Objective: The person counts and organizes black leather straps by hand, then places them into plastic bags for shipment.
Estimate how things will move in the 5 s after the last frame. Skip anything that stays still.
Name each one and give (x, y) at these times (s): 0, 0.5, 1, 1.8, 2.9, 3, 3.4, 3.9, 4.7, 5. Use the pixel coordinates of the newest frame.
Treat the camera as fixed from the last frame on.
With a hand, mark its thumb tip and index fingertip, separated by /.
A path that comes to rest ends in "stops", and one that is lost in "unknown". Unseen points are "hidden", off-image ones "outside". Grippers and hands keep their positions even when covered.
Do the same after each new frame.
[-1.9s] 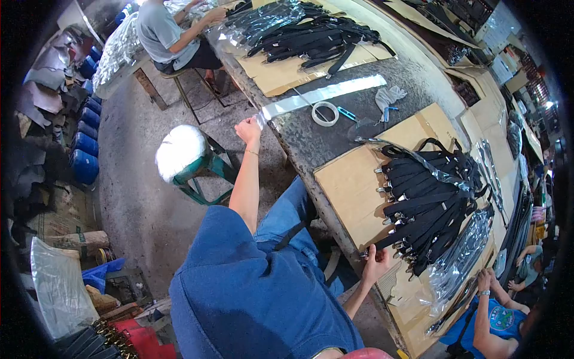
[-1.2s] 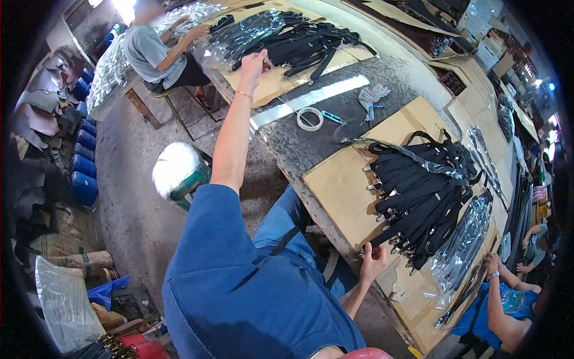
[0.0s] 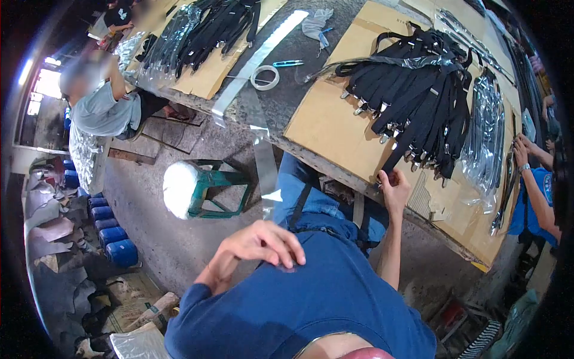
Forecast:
black suspenders with metal clips: (422, 108) (424, 111) (422, 117) (424, 122) (425, 122) (425, 122) (425, 121) (426, 122) (426, 117) (430, 114)
clear plastic sleeve: (265, 166) (278, 172) (199, 179) (353, 189) (361, 190) (361, 191) (361, 191) (363, 191) (370, 188) (378, 183)
left hand: (269, 269)/(289, 264) (267, 247)/(275, 245) (191, 203)/(191, 200) (361, 183)/(361, 179) (370, 186)/(369, 181) (369, 186)/(368, 181) (369, 185)/(368, 181) (370, 185)/(369, 181) (380, 177)/(381, 175) (389, 171)/(390, 170)
right hand: (383, 171)/(388, 172) (382, 171)/(387, 171) (383, 173)/(387, 173) (382, 173)/(390, 155) (387, 172)/(396, 157) (387, 170)/(395, 157) (384, 171)/(393, 157) (387, 170)/(396, 158) (387, 171)/(388, 165) (394, 159)/(392, 159)

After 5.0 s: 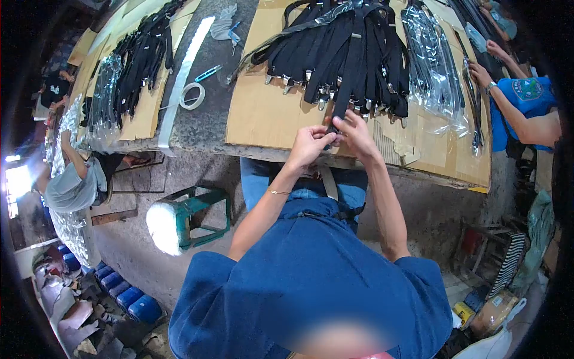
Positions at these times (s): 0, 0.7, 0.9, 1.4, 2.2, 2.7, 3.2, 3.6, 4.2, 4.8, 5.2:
black suspenders with metal clips: (353, 61) (339, 52) (346, 42) (346, 30) (346, 20) (354, 24) (361, 17) (371, 6) outside hidden hidden
clear plastic sleeve: (327, 151) (327, 126) (329, 130) (335, 103) (344, 96) (344, 96) (351, 85) (358, 83) (393, 40) (427, 83) (439, 89)
left hand: (334, 135)/(336, 133) (340, 88)/(343, 91) (344, 95)/(347, 98) (347, 42)/(352, 46) (349, 21)/(356, 22) (357, 15)/(353, 20) outside outside unknown
right hand: (333, 120)/(332, 121) (337, 78)/(339, 85) (346, 42)/(342, 45) (347, 25)/(344, 31) (351, 6)/(351, 10) (360, 10)/(358, 12) (369, 10)/(365, 10) outside unknown

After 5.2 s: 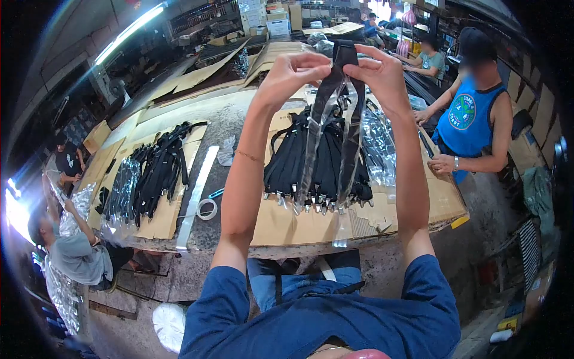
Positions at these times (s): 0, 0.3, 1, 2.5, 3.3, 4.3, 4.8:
black suspenders with metal clips: (341, 90) (341, 96) (343, 104) (414, 114) (415, 95) (371, 149) (372, 144)
clear plastic sleeve: (350, 157) (355, 156) (353, 166) (416, 121) (411, 87) (379, 148) (377, 143)
left hand: (330, 68)/(329, 63) (327, 76)/(327, 69) (332, 119)/(333, 99) (398, 144)/(404, 140) (397, 118)/(398, 115) (383, 145)/(396, 149) (395, 185)/(398, 192)
right hand: (345, 68)/(350, 47) (343, 77)/(343, 54) (342, 74)/(343, 51) (408, 57)/(408, 47) (389, 28)/(394, 19) (362, 107)/(363, 99) (361, 95)/(362, 90)

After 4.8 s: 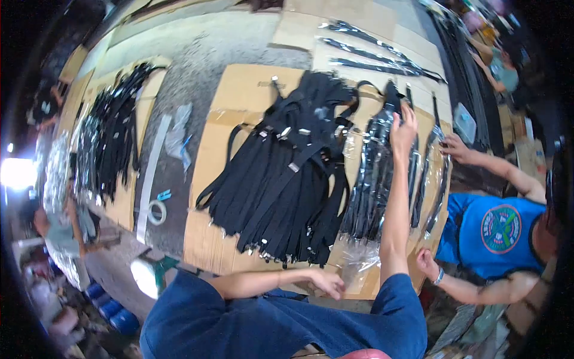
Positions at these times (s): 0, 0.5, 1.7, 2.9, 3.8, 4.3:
black suspenders with metal clips: (378, 162) (392, 173) stops
clear plastic sleeve: (377, 193) (380, 205) hidden hidden hidden hidden
left hand: (338, 299)/(345, 290) (242, 231)/(240, 229) (211, 260)/(206, 244) (140, 247)/(143, 245) (142, 251)/(141, 250) (146, 245)/(142, 243)
right hand: (398, 114)/(403, 106) (333, 130)/(343, 135) (265, 195)/(284, 173) (260, 277)/(267, 271) stops

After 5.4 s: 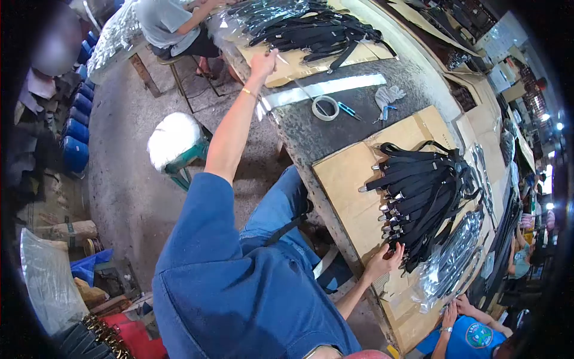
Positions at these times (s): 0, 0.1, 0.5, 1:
clear plastic sleeve: (300, 88) (301, 80) (306, 36) (317, 191)
left hand: (278, 51)/(275, 64) (287, 27)/(289, 42) outside (366, 263)/(354, 252)
right hand: (389, 246)/(399, 245) (389, 246)/(399, 245) (390, 248)/(400, 245) (337, 262)/(351, 239)

